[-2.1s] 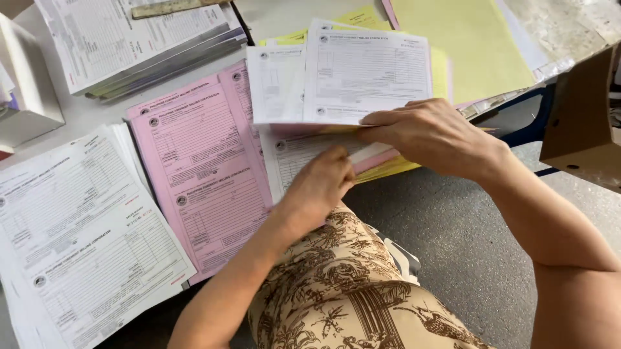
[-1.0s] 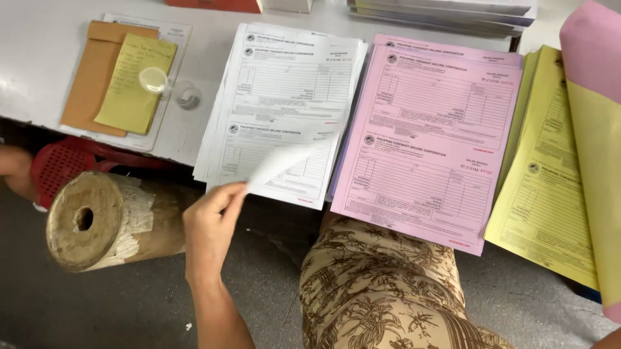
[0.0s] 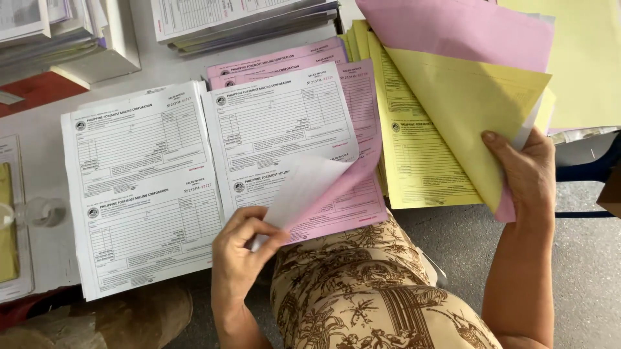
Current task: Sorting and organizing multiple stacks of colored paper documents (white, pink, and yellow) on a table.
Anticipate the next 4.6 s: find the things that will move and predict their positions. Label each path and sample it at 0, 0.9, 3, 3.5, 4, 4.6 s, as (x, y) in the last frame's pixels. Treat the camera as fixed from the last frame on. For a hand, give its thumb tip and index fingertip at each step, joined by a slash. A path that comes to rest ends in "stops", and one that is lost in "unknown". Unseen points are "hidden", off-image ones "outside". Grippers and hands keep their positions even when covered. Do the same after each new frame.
bundle of white, pink and yellow forms: (471, 92) (439, 101) (479, 85) (459, 93) (482, 74) (440, 89)
white invoice sheet: (283, 145) (365, 130) hidden hidden hidden hidden
pink invoice sheet: (335, 184) (336, 91) hidden hidden hidden hidden
white invoice sheet: (146, 189) (146, 189) (251, 143) (257, 150) (253, 95) (352, 102)
pink invoice sheet: hidden (318, 145) (318, 145) (318, 145) (324, 127) (337, 68)
left hand: (284, 237)/(278, 234) (397, 185)/(399, 183) (301, 227)/(306, 211) (289, 238)/(284, 233) (298, 188)/(302, 176) (414, 165)/(405, 169)
right hand: (488, 134)/(490, 123) (455, 147)/(437, 143) (535, 124)/(537, 106) (500, 125)/(502, 103) (547, 100)/(579, 43) (451, 118)/(426, 122)

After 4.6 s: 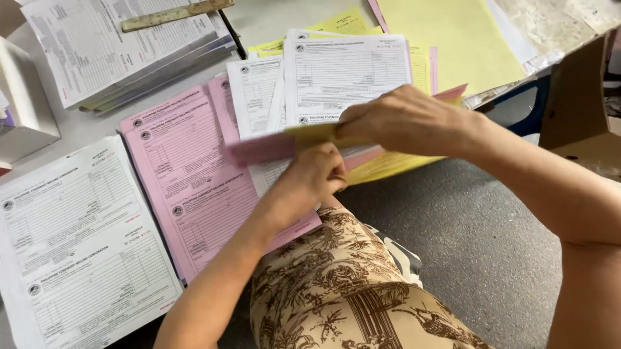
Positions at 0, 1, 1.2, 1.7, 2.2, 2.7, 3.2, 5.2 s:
bundle of white, pink and yellow forms: (340, 102) (309, 45) (333, 65) (309, 68) (278, 63) (248, 69) (275, 55) hidden
left hand: (341, 173)/(335, 178) (178, 91)/(52, 67) (240, 102)/(185, 59) (217, 111)/(151, 76) (221, 124)/(179, 96) (156, 95)/(60, 64) (198, 114)/(160, 95) (160, 314)/(155, 295)
right hand: (358, 124)/(338, 133) (401, 22)/outside (402, 54)/(416, 26) (383, 42)/(397, 11) (362, 39)/(378, 12) (360, 4)/outside (366, 26)/(372, 5) unknown

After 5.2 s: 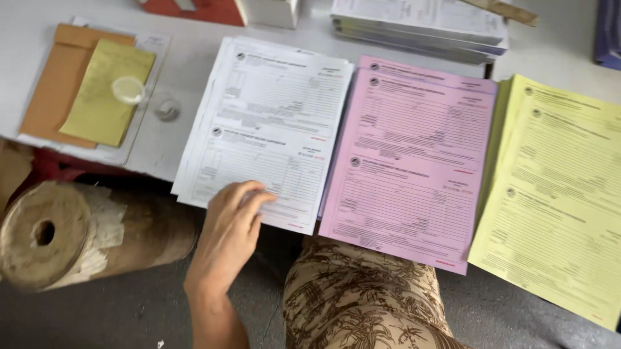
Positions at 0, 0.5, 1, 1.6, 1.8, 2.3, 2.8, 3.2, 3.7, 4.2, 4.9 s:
white invoice sheet: (272, 136) (258, 139) (375, 131) (396, 151) (395, 149) (377, 85) (549, 182) hidden hidden hidden hidden
pink invoice sheet: (408, 170) (408, 170) (408, 170) (408, 170) (412, 210) (361, 130) (520, 95) hidden hidden hidden hidden
bundle of white, pink and yellow forms: hidden hidden hidden hidden hidden hidden hidden (589, 184) (565, 189) (562, 184) (590, 185)
white invoice sheet: hidden hidden (270, 128) (270, 128) (270, 128) (270, 128) (270, 128) (270, 128) (270, 128) (241, 133) (401, 152)
left hand: (269, 215)/(278, 197) (233, 215)/(235, 204) (360, 245)/(368, 225) (354, 228)/(351, 221) (347, 222)/(346, 217) (320, 166)/(309, 142) (501, 262)/(516, 260) (247, 222)/(250, 185) (248, 229)/(249, 203) (227, 194)/(224, 178) (363, 246)/(360, 236)

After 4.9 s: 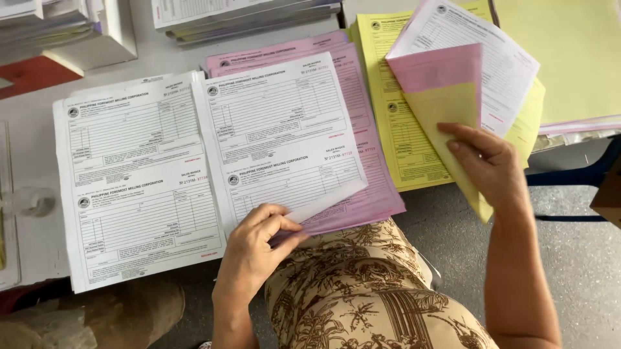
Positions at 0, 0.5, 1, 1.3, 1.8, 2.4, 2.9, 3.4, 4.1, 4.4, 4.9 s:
bundle of white, pink and yellow forms: (466, 97) (284, 123) (321, 90) (457, 103) (465, 102) (472, 90) (469, 92) (471, 91) (465, 84) (450, 84) (578, 44)
white invoice sheet: (283, 141) (214, 148) hidden hidden hidden hidden hidden hidden hidden hidden hidden
white invoice sheet: (141, 184) (141, 184) (141, 184) (141, 184) (141, 184) (138, 187) (142, 184) (140, 183) (237, 151) (207, 147) (345, 97)
pink invoice sheet: hidden hidden (307, 148) (307, 148) (307, 148) (307, 148) (307, 148) (307, 148) (331, 121) (315, 125) (415, 57)
left hand: (301, 238)/(295, 230) (293, 216)/(285, 206) (306, 242)/(312, 198) (313, 243)/(309, 202) (298, 248)/(295, 212) (159, 268)/(154, 255) (159, 260)/(155, 253) (133, 249)/(121, 242) (304, 222)/(302, 216) (275, 209)/(267, 208) (389, 174)/(406, 160)
right hand: (458, 142)/(450, 127) (314, 195)/(309, 180) (364, 87)/(334, 50) (498, 156)/(483, 121) (476, 180)/(475, 169) (491, 134)/(496, 125) (489, 133)/(495, 121) (491, 133)/(496, 122) (480, 125)/(505, 91) (468, 124)/(467, 107) (598, 69)/(572, 40)

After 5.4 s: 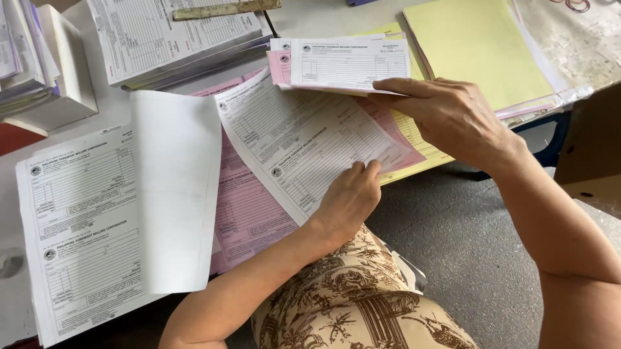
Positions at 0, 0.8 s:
bundle of white, pink and yellow forms: (344, 68) (368, 101)
white invoice sheet: (306, 141) (265, 100)
white invoice sheet: (175, 189) (187, 160)
left hand: (360, 192)/(367, 178) (241, 201)/(236, 139)
right hand: (412, 106)/(383, 100) (411, 156)/(404, 140)

